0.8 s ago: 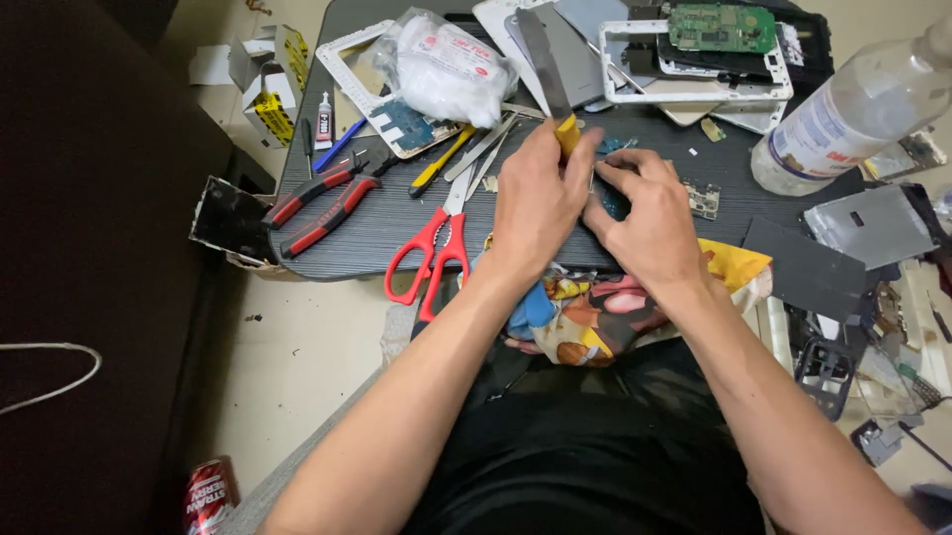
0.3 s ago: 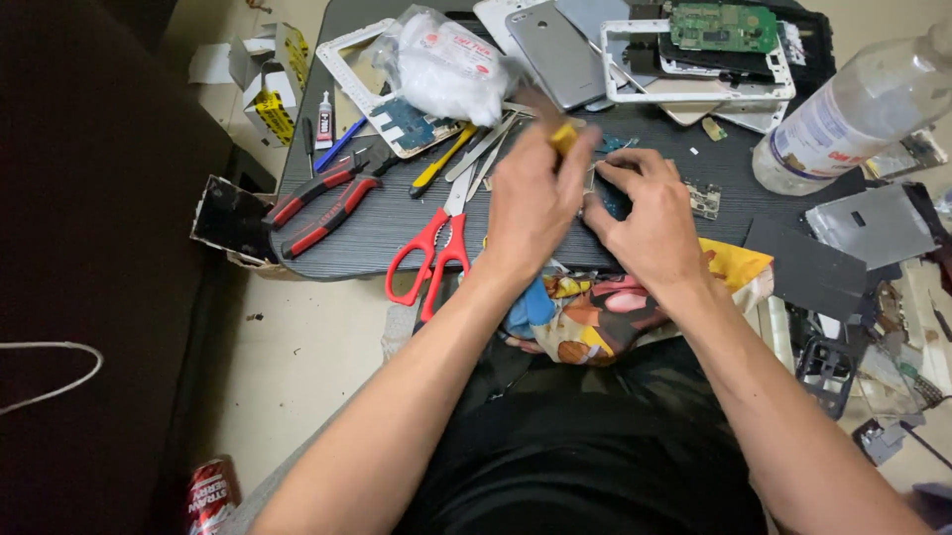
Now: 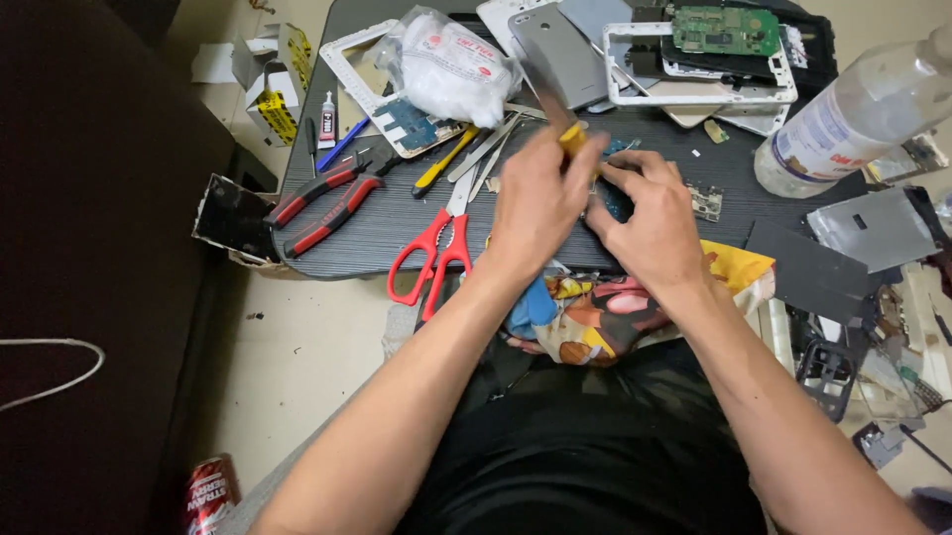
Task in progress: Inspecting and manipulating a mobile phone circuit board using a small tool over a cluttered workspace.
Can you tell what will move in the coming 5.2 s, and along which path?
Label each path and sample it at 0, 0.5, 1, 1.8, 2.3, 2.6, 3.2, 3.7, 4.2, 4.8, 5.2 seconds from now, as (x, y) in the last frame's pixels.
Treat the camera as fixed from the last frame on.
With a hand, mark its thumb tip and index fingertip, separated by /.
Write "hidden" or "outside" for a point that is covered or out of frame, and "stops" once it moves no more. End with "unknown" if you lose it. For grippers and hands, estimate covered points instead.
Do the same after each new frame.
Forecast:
yellow-handled knife: (564, 126) (562, 124) (549, 123) (543, 129) (498, 115) (496, 111) (510, 111) (585, 136) (489, 87) (554, 159) (568, 162)
blue phone circuit board: (610, 184) (609, 183) (606, 182) (604, 181) (584, 169) (580, 175) (582, 178) (614, 165) (592, 159) stops
left hand: (607, 138)/(579, 155) (604, 136)/(576, 158) (595, 126)/(578, 146) (586, 128)/(574, 142) (538, 114)/(542, 145) (526, 123)/(534, 159) (537, 124)/(542, 160) (590, 160)/(580, 158) (511, 94)/(514, 88) (536, 200)/(524, 186) (544, 192)/(526, 188)
right hand: (588, 200)/(594, 171) (589, 200)/(595, 168) (587, 201)/(596, 169) (585, 204)/(593, 171) (589, 189)/(590, 157) (593, 189)/(588, 162) (597, 172)/(594, 166) (603, 174)/(604, 154) (598, 205)/(598, 191) (602, 199)/(606, 186) (599, 200)/(611, 181)

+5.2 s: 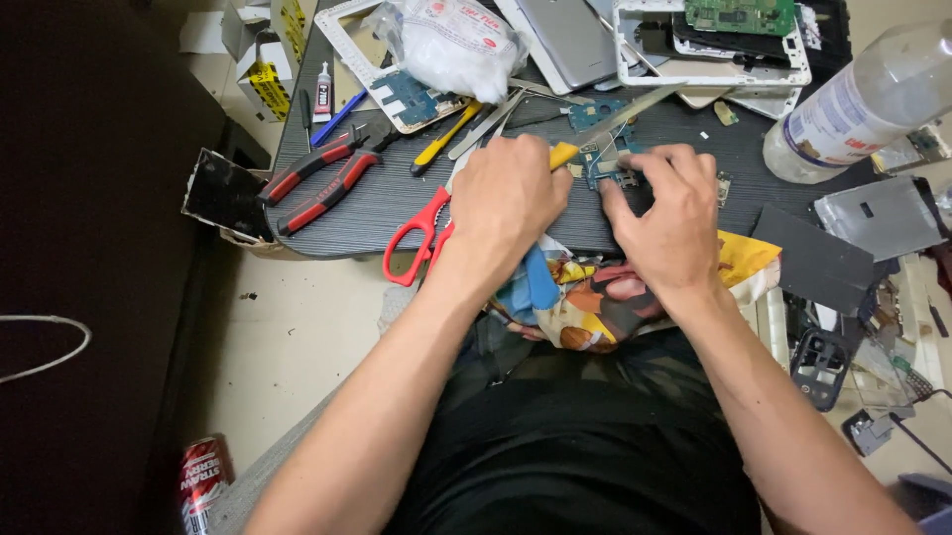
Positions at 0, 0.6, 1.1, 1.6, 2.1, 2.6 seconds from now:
yellow-handled knife: (577, 144) (562, 112) (569, 111) (595, 120) (582, 113) (584, 114)
left hand: (551, 175)/(533, 171) (575, 161)/(576, 152) (584, 160)/(576, 145) (577, 158)/(578, 142) (572, 155)/(570, 136) (575, 157)/(569, 139)
right hand: (608, 184)/(621, 166) (620, 169)/(618, 167) (619, 150)/(616, 157) (618, 154)/(626, 157) (625, 158)/(614, 150) (611, 163)/(613, 150)

